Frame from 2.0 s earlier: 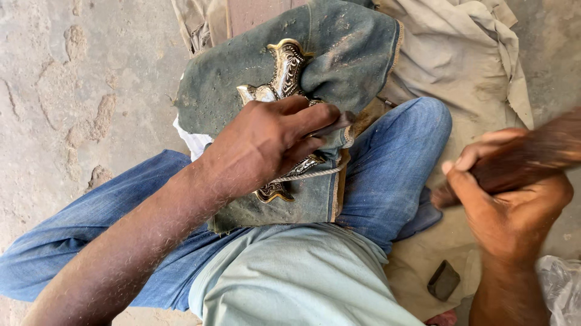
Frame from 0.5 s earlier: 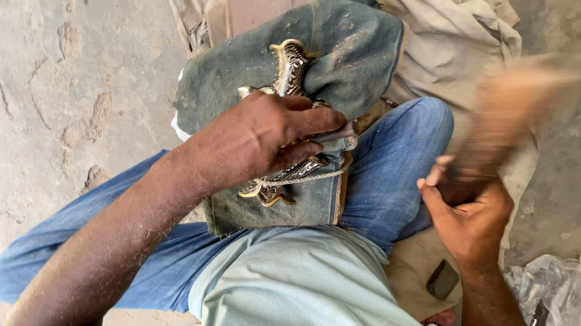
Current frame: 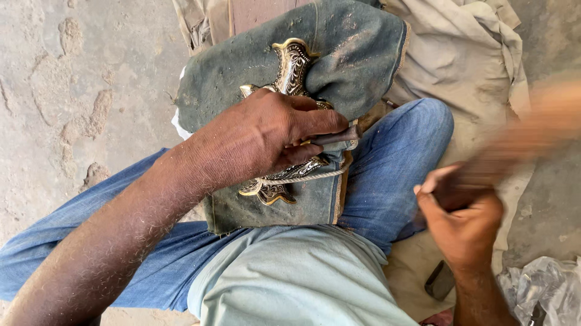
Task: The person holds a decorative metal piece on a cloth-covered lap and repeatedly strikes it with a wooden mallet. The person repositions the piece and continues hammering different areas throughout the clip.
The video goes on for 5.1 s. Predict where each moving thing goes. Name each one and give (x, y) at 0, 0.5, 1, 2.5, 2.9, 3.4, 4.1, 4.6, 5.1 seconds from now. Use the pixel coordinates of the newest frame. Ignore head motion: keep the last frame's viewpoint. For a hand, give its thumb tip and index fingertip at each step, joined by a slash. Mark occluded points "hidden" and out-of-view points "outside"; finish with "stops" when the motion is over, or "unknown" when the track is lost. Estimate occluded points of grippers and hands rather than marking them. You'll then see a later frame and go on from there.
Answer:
wooden mallet stick: (508, 154) (491, 190) (473, 89) (427, 58) (370, 82) (382, 73) (526, 149) (528, 132) (463, 111)
small metal chisel: (334, 137) (313, 101) (319, 98) (314, 103) (313, 105) (311, 108) (330, 130) (329, 105) (334, 106)
left hand: (316, 153)/(345, 125) (310, 131)/(318, 92) (309, 130)/(316, 88) (309, 131)/(316, 88) (309, 131)/(316, 88) (307, 133)/(314, 95) (321, 142)/(345, 113) (323, 131)/(326, 102) (322, 130)/(335, 93)
right hand: (419, 183)/(437, 171) (400, 205)/(415, 192) (453, 150)/(475, 127) (427, 129)/(436, 103) (425, 143)/(430, 103) (413, 137)/(425, 106) (420, 197)/(439, 191) (450, 187)/(478, 157) (444, 181)/(480, 123)

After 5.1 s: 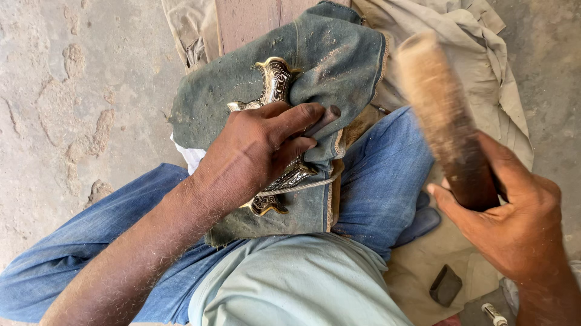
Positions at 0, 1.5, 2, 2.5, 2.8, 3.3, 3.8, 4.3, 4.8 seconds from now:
wooden mallet stick: (447, 122) (485, 100) (405, 142) (500, 103) (406, 142) (519, 110) (504, 120) (497, 216) (476, 139)
small metal chisel: (321, 122) (325, 126) (319, 130) (321, 126) (319, 129) (322, 129) (321, 135) (262, 161) (296, 81)
left hand: (311, 146)/(322, 110) (312, 148)/(327, 113) (310, 151)/(321, 118) (314, 150)/(324, 117) (309, 152)/(321, 117) (309, 152)/(323, 119) (309, 154)/(325, 120) (268, 158)/(280, 134) (304, 112)/(297, 80)
right hand: (433, 191)/(463, 134) (428, 176)/(452, 141) (430, 178)/(447, 152) (430, 168)/(448, 139) (428, 177)/(448, 149) (434, 175)/(455, 144) (431, 183)/(457, 150) (415, 221)/(437, 215) (420, 189)/(443, 168)

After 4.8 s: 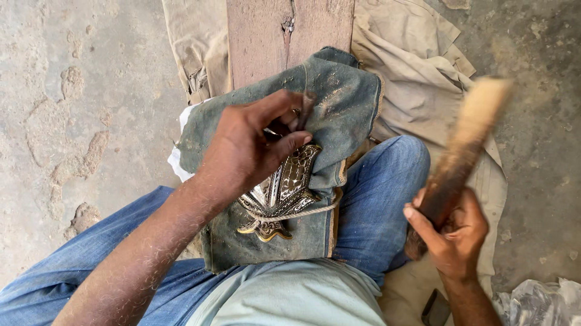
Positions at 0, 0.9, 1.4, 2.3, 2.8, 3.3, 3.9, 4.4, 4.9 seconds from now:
wooden mallet stick: (457, 168) (414, 128) (397, 134) (422, 113) (411, 121) (408, 132) (490, 168) (456, 104) (418, 107)
small metal chisel: (303, 112) (337, 118) (331, 116) (329, 117) (330, 118) (333, 121) (328, 105) (322, 106) (321, 105)
left hand: (309, 139)/(304, 111) (325, 142)/(343, 106) (319, 142)/(335, 107) (317, 141)/(334, 105) (321, 138)/(337, 101) (323, 142)/(343, 103) (325, 133)/(323, 105) (319, 134)/(320, 106) (318, 132)/(321, 97)
right hand: (409, 212)/(429, 193) (419, 179)/(428, 148) (417, 177)/(422, 154) (414, 171)/(424, 142) (415, 181)/(424, 152) (413, 188)/(423, 161) (430, 183)/(457, 163) (442, 171)/(465, 115) (437, 165)/(452, 107)

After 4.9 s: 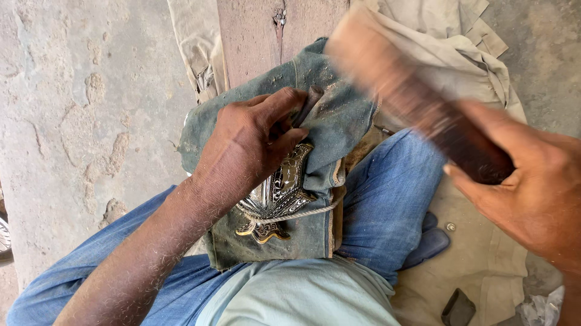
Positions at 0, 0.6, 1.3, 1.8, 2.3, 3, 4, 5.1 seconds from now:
wooden mallet stick: (418, 100) (401, 87) (376, 81) (419, 62) (464, 70) (388, 80) (405, 82) (494, 83)
small metal chisel: (306, 107) (302, 104) (299, 104) (295, 108) (296, 104) (295, 108) (294, 114) (303, 116)
left hand: (305, 136)/(305, 98) (305, 132)/(304, 92) (303, 134)/(299, 94) (300, 137)/(292, 106) (301, 134)/(297, 93) (300, 134)/(297, 94) (301, 136)/(298, 96) (299, 145)/(298, 106)
right hand: (441, 163)/(456, 98) (431, 154)/(438, 81) (422, 145)/(415, 77) (423, 131)/(425, 61) (433, 133)/(450, 78) (437, 143)/(443, 97) (441, 148)/(454, 97) (440, 157)/(454, 114)

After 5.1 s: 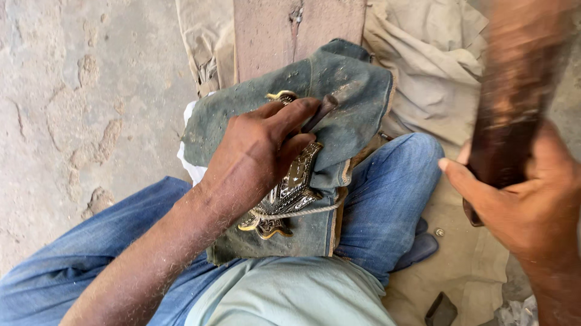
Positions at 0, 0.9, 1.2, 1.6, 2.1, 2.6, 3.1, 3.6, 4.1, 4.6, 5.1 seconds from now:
wooden mallet stick: (510, 100) (421, 196) (373, 217) (365, 253) (361, 245) hidden hidden hidden hidden hidden hidden
small metal chisel: (319, 113) (249, 98) (170, 64) (202, 105) (240, 152) (276, 197) (281, 203) (269, 225) (262, 216) (270, 170) (251, 165)
ornate engraved metal piece: (280, 168) (280, 168) (280, 168) (280, 168) (280, 168) (295, 188) (304, 196) (294, 194) (293, 197) (293, 199) (285, 210)
thin pale rope loop: (292, 214) (292, 214) (292, 214) (292, 214) (292, 214) (298, 234) (300, 250) (286, 249) (266, 262) (286, 249) (286, 249)
grey-green denim cloth: (287, 148) (287, 148) (287, 148) (304, 142) (311, 153) (293, 169) stops
left hand: (312, 142)/(315, 103) (262, 127)/(251, 97) (187, 78)/(175, 60) (225, 95)/(236, 96) (230, 73)/(236, 78) (271, 211)/(263, 197) (272, 219)/(267, 206) (266, 231)/(259, 218) (261, 225)/(265, 209) (267, 182)/(262, 174) (249, 171)/(243, 168)
right hand: (442, 165)/(460, 125) (398, 222)/(417, 195) (373, 250)/(391, 203) (365, 221)/(366, 203) (393, 213)/(398, 186) (339, 218)/(346, 196) (345, 222)/(355, 203) (338, 248)/(343, 249) (293, 253)/(290, 246) (395, 203)/(399, 190) (378, 188)/(378, 185)

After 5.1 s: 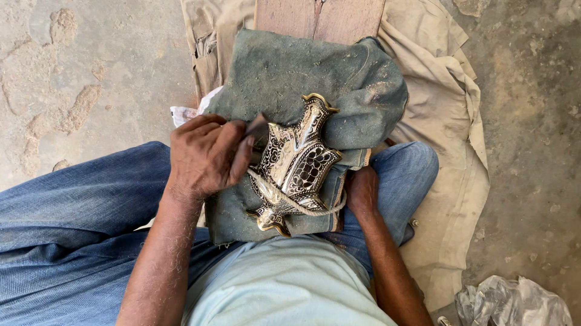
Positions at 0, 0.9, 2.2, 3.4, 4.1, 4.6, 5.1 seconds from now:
wooden mallet stick: hidden (392, 202) (443, 168) (481, 138) (447, 154) (466, 162) (521, 166)
small metal chisel: (254, 127) (290, 123) (370, 136) (362, 125) (363, 131) (365, 120) (348, 141)
left hand: (251, 132)/(245, 129) (295, 157)/(299, 129) (357, 153)/(381, 121) (350, 150)/(369, 111) (348, 155)/(373, 116) (355, 142)/(371, 108) (341, 160)/(350, 130)
right hand: (348, 175)/(348, 172) (359, 220)/(366, 202) (458, 202)/(467, 176) (465, 190)/(472, 167) (462, 204)/(464, 174) (450, 195)/(477, 157) (453, 208)/(470, 187)

